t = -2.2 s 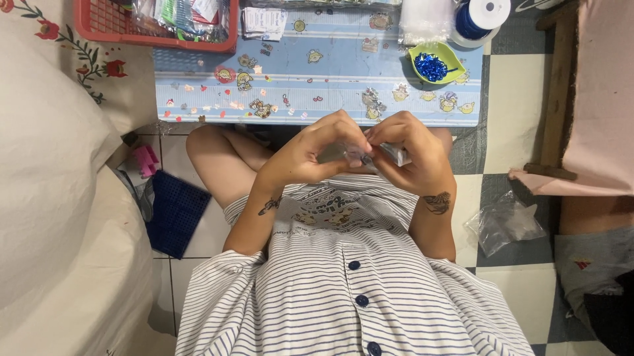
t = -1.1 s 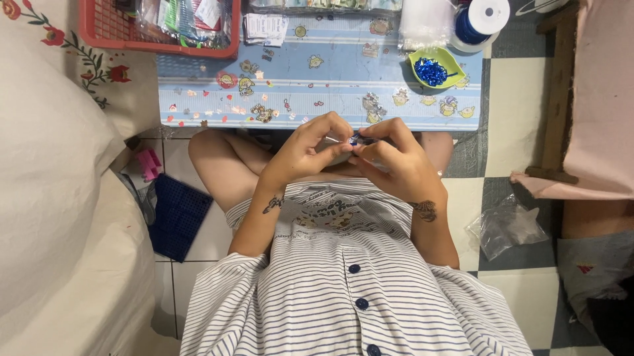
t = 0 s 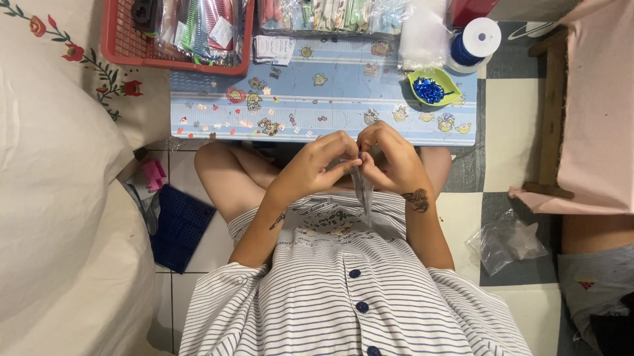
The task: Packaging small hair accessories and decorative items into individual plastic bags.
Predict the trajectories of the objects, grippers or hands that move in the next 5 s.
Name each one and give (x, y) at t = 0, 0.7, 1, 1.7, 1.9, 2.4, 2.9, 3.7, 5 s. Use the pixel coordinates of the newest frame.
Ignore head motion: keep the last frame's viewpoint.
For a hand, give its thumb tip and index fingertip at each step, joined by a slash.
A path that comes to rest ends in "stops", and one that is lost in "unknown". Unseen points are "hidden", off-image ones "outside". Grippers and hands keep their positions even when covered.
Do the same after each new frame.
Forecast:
clear plastic bag with dark hair accessory: (363, 184) (368, 182) (370, 182) (374, 193) (373, 184) (368, 195) (370, 160) (368, 151) (349, 174)
blue metallic twist tie: (359, 156) hidden hidden (359, 163) (361, 156) (357, 153) (358, 149) hidden (356, 169)
left hand: (356, 165)/(358, 160) (355, 165)/(359, 158) (355, 165)/(360, 164) (352, 165)/(361, 163) (354, 159)/(362, 156) (351, 152)/(358, 151) (355, 158)/(360, 152) (338, 153)/(339, 165) (350, 172)/(352, 160)
right hand: (361, 152)/(364, 154) (362, 155)/(365, 158) (365, 158)/(365, 157) (365, 166)/(366, 158) (366, 156)/(369, 152) (361, 152)/(366, 150) (351, 166)/(363, 147) (347, 165)/(345, 159) (362, 177)/(360, 167)

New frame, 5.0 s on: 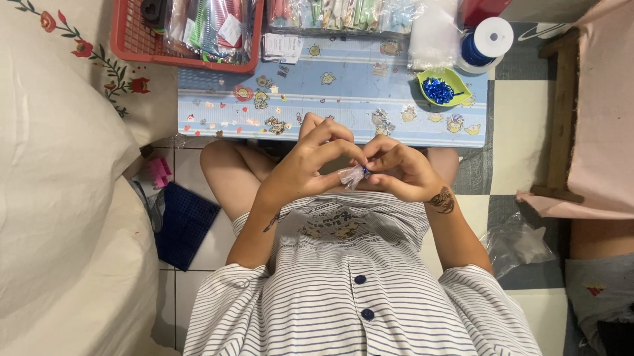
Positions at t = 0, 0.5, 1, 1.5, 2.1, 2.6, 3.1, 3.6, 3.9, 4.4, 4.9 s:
clear plastic bag with dark hair accessory: (359, 176) (384, 162) (387, 162) (394, 149) (393, 147) (352, 166) (356, 167) (346, 164) (343, 163) (351, 171) (361, 167)
blue metallic twist tie: (366, 171) (361, 165) (356, 162) (355, 154) (351, 151) (347, 149) (351, 150) (353, 152) (350, 155) (348, 162) (353, 159)
left hand: (360, 174)/(363, 162) (358, 167)/(350, 165) (353, 165)/(344, 165) (351, 160)/(339, 161) (349, 157)/(340, 160) (345, 153)/(341, 152) (351, 158)/(349, 152) (352, 164)/(351, 162) (346, 162)/(345, 166) (344, 167)/(340, 172) (343, 173)/(346, 145)
right hand: (372, 179)/(370, 169) (366, 172)/(365, 166) (363, 167)/(361, 166) (358, 156)/(364, 159) (354, 156)/(363, 162) (349, 157)/(354, 145) (357, 146)/(355, 144) (360, 151)/(358, 155) (356, 157)/(352, 159) (346, 187)/(352, 155) (354, 174)/(356, 152)

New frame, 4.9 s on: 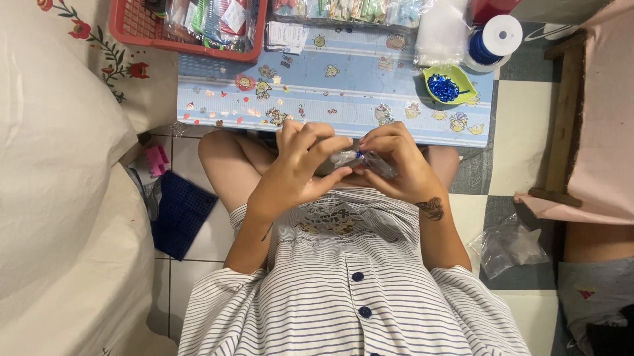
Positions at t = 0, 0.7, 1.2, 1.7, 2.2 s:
clear plastic bag with dark hair accessory: (367, 162) (370, 166) (367, 169) (358, 165) (356, 176)
left hand: (348, 168)/(353, 140) (352, 158)/(353, 149) (351, 156)/(347, 152) (347, 163)/(341, 159) (349, 171)/(346, 172)
right hand: (359, 169)/(363, 147) (361, 172)/(362, 154) (363, 170)/(360, 161) (347, 168)/(354, 158) (347, 178)/(361, 171)

